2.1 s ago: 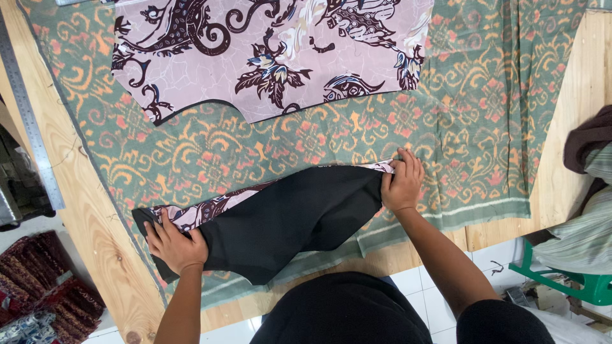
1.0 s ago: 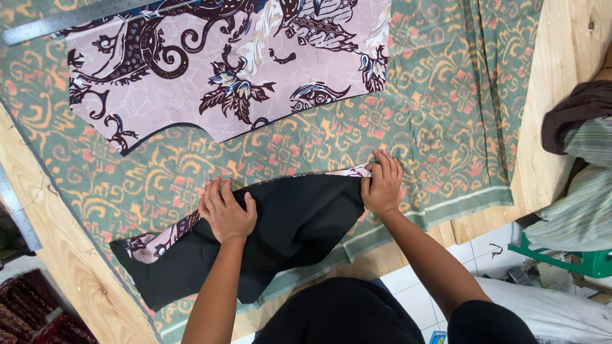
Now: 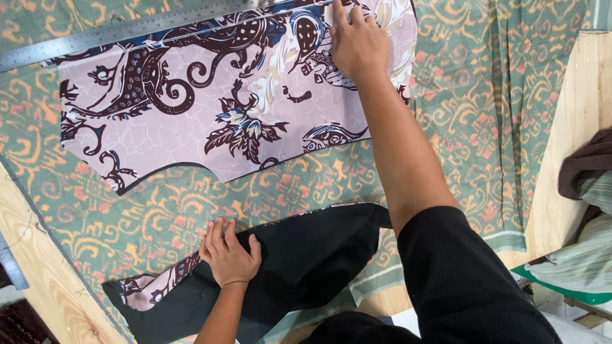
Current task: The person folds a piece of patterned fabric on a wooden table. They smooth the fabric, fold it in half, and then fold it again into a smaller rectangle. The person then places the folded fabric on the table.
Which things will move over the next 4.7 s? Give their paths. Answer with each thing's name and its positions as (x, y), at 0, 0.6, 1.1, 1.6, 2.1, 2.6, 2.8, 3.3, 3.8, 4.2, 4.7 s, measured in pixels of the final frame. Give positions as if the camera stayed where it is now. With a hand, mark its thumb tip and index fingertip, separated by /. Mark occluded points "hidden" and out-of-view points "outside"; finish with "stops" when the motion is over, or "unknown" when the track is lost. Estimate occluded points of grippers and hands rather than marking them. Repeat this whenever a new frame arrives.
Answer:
right hand: (333, 32)/outside (336, 34)/(339, 1) (334, 35)/(339, 3) (313, 232)/(312, 203) (314, 248)/(314, 220) (313, 248)/(313, 220) (314, 248)/(313, 221) (314, 248)/(313, 221) (314, 250)/(314, 222) (315, 249)/(315, 223) (313, 125)/(317, 100)

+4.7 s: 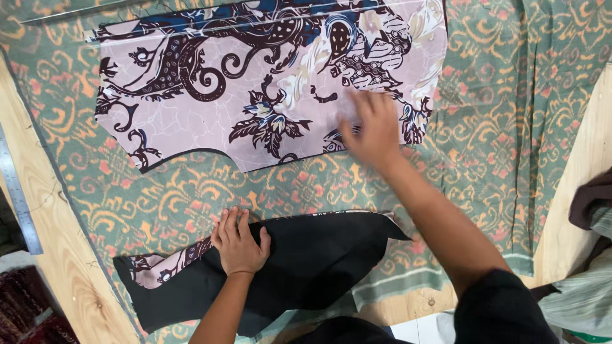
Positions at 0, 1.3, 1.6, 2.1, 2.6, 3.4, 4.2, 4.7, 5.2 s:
pink batik panel with black lining: (268, 268) (268, 268) (268, 268) (268, 268) (268, 268) (268, 268) (263, 287) (321, 301) (316, 9)
left hand: (262, 228)/(245, 211) (260, 225)/(243, 206) (260, 221)/(243, 203) (255, 215)/(241, 199) (250, 224)/(242, 213) (246, 231)/(238, 217) (235, 236)/(233, 232) (82, 248)/(55, 225) outside
right hand: (344, 120)/(352, 94) (368, 26)/(378, 1) (366, 23)/outside (333, 225)/(350, 183) (370, 220)/(381, 204) (375, 223)/(380, 204) (381, 225)/(382, 220) outside outside

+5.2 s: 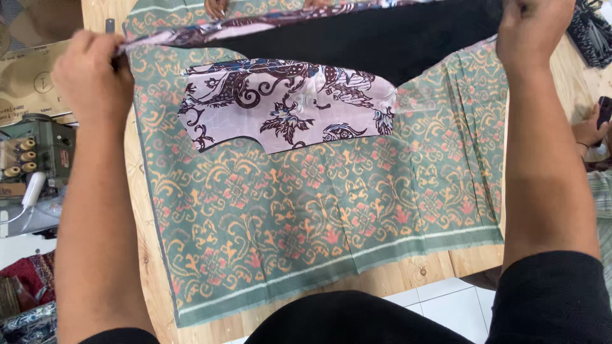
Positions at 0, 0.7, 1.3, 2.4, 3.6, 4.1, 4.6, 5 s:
pink batik panel with black lining: (316, 33) (281, 53) (256, 34) stops
left hand: (116, 66)/(121, 54) (207, 126)/(204, 108) (229, 223)/(213, 207) (204, 301)/(176, 303) (199, 307)/(171, 309) (198, 300)/(170, 301) (208, 150)/(207, 154) (209, 150)/(203, 150)
right hand: (515, 10)/(511, 4) (393, 111)/(399, 90) (386, 185)/(401, 165) (432, 256)/(456, 257) (434, 261)/(458, 262) (439, 249)/(459, 251) (378, 131)/(395, 124) (388, 133)/(389, 126)

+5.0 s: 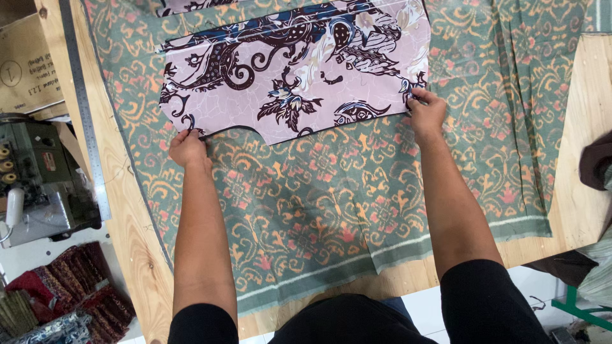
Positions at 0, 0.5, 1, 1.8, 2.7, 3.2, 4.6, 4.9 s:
pink batik panel with blue placket: (295, 73) (291, 83) (292, 109) (284, 130) stops
left hand: (195, 130)/(188, 129) (182, 137)/(176, 132) (188, 184)/(183, 181) (246, 250)/(227, 228) (239, 256)/(228, 238) (238, 260)/(227, 242) (232, 256)/(220, 239) (232, 258)/(219, 240)
right hand: (409, 99)/(411, 90) (411, 103)/(416, 90) (407, 137)/(414, 125) (383, 215)/(388, 190) (383, 216)/(391, 194) (385, 218)/(392, 196) (381, 215)/(387, 192) (382, 214)/(388, 192)

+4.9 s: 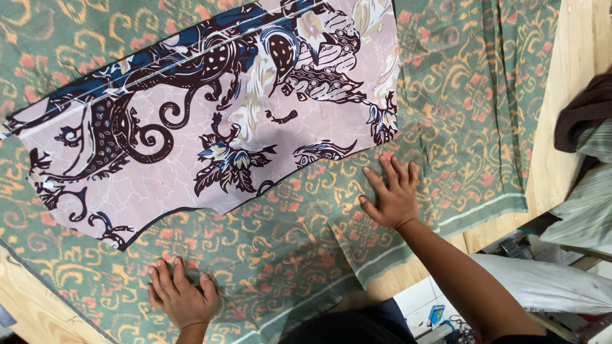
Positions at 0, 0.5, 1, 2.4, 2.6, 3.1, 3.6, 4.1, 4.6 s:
left hand: (200, 275)/(176, 259) (203, 272)/(178, 258) (200, 271)/(176, 256) (203, 269)/(181, 252) (203, 269)/(182, 252) (203, 271)/(181, 253) (204, 268)/(181, 251) (202, 265)/(179, 248) (199, 265)/(174, 247)

